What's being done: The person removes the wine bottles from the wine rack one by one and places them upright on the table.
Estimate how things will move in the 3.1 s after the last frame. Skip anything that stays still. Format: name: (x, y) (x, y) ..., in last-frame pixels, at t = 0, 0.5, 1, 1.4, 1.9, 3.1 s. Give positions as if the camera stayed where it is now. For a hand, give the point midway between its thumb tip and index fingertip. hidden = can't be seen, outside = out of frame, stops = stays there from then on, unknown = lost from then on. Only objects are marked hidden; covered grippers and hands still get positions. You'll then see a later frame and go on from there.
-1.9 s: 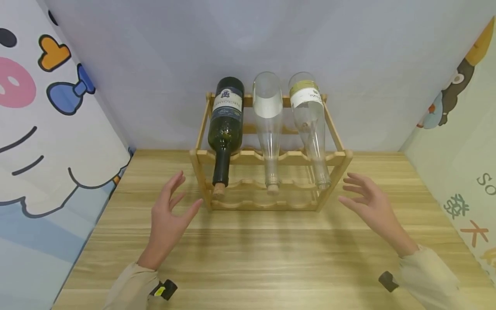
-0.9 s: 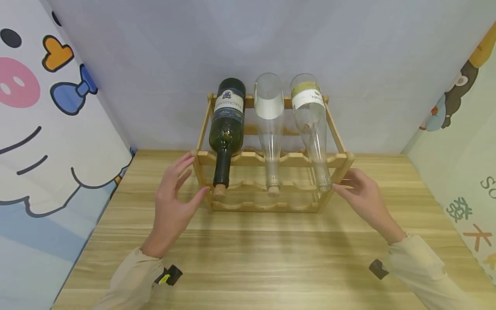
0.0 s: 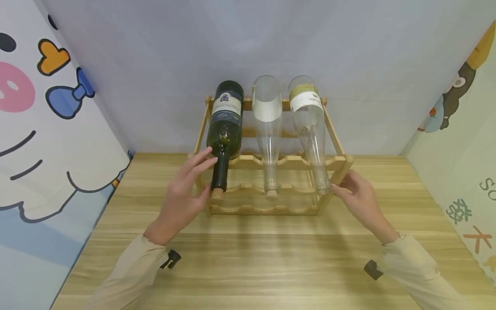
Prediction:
left hand: (211, 171) (222, 173) (230, 178) (227, 171) (224, 165) (220, 152)

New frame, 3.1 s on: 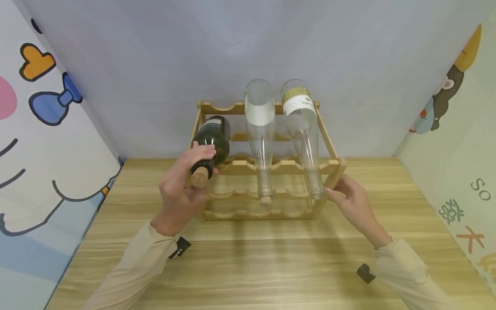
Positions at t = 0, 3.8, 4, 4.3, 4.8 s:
dark green wine bottle with cork: (212, 144) hidden (196, 163) (200, 166) (208, 175)

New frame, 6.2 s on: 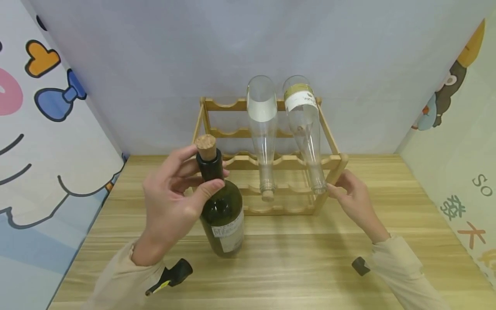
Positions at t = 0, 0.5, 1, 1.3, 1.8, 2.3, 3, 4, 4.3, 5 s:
dark green wine bottle with cork: (221, 206) (223, 217) (226, 222) (225, 222) (227, 226) stops
left hand: (217, 164) (220, 180) (223, 185) (223, 188) (225, 193) (228, 195) (220, 197) (191, 174) (182, 169) (187, 159)
right hand: (321, 180) (320, 181) (320, 181) (320, 181) (321, 180) (320, 181) (320, 180) (335, 187) (335, 191) (313, 197)

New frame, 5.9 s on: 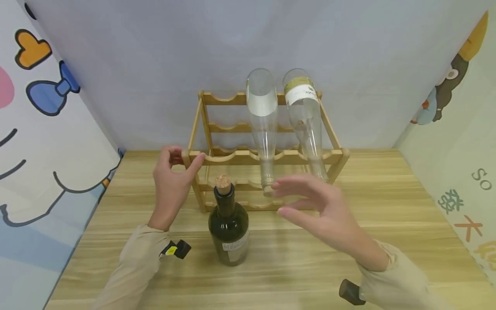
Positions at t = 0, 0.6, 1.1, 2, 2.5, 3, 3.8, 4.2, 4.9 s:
dark green wine bottle with cork: (229, 225) (229, 225) (229, 225) (230, 230) (246, 237) (269, 236) (311, 229) (326, 225) (352, 212)
right hand: (274, 195) (244, 201) (222, 201) (220, 204) (235, 211) (262, 212) (308, 203) (326, 201) (355, 186)

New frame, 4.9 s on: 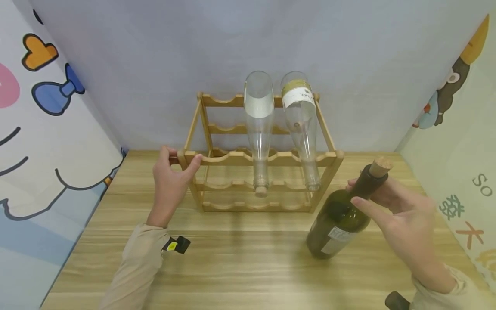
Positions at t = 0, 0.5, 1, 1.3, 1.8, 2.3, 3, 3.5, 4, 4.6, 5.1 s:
dark green wine bottle with cork: (343, 214) (354, 197) (357, 184) (358, 177) (356, 165) (350, 156) (347, 147) stops
right hand: (346, 188) (357, 170) (359, 157) (358, 149) (355, 136) (348, 126) (343, 120) (340, 122) (346, 123) (349, 125) (352, 137)

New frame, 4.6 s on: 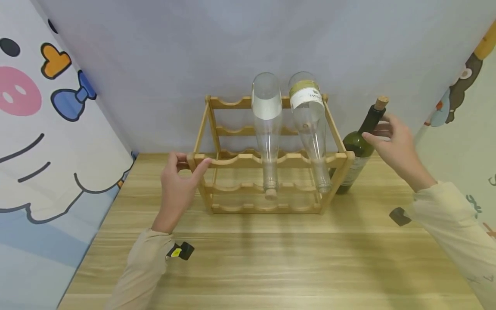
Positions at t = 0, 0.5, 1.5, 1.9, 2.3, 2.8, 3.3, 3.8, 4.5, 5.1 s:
left hand: (200, 161) (199, 155) (224, 157) (243, 158) (257, 159) (267, 166) (271, 170) (272, 166) (272, 156) (271, 143)
right hand: (359, 125) (362, 137) (335, 160) stops

